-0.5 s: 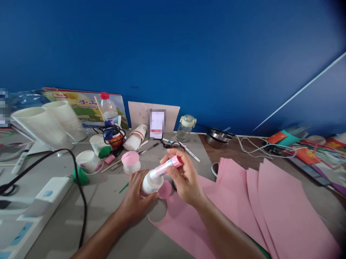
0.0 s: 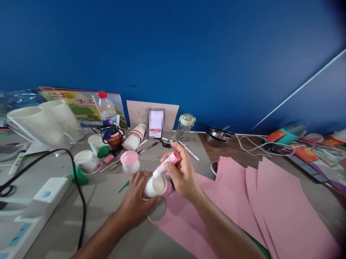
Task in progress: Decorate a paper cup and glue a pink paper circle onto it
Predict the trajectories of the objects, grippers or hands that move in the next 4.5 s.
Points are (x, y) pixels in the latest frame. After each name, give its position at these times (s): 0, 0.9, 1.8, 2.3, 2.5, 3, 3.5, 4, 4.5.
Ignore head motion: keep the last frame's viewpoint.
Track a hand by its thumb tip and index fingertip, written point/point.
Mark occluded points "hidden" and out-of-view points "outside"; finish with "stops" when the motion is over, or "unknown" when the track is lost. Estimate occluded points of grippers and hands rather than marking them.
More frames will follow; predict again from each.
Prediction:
white paper cup: (155, 186) (149, 186) (155, 187) (155, 188) (152, 184) (148, 180) (152, 185) (145, 177) (145, 178)
pink and white glue stick: (167, 165) (161, 184) (167, 168) (170, 165) (172, 164) (164, 174) (163, 170) (172, 161) (174, 146)
left hand: (157, 192)/(157, 176) (155, 191)/(156, 178) (157, 193)/(158, 176) (155, 191)/(156, 176) (154, 189)/(154, 174) (152, 186)/(151, 172) (155, 189)/(154, 174) (149, 183)/(145, 169) (149, 183)/(146, 170)
right hand: (167, 162)/(171, 144) (159, 189)/(151, 165) (166, 169)/(166, 150) (168, 164)/(166, 149) (170, 161)/(169, 150) (161, 171)/(161, 161) (158, 170)/(159, 160) (175, 154)/(176, 152) (178, 147)/(174, 148)

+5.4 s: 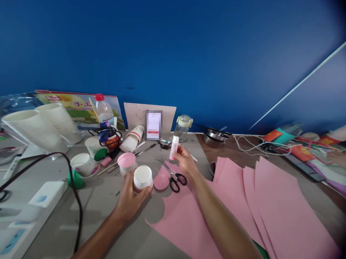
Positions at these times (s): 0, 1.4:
right hand: (172, 152)/(173, 148) (174, 179)/(165, 177)

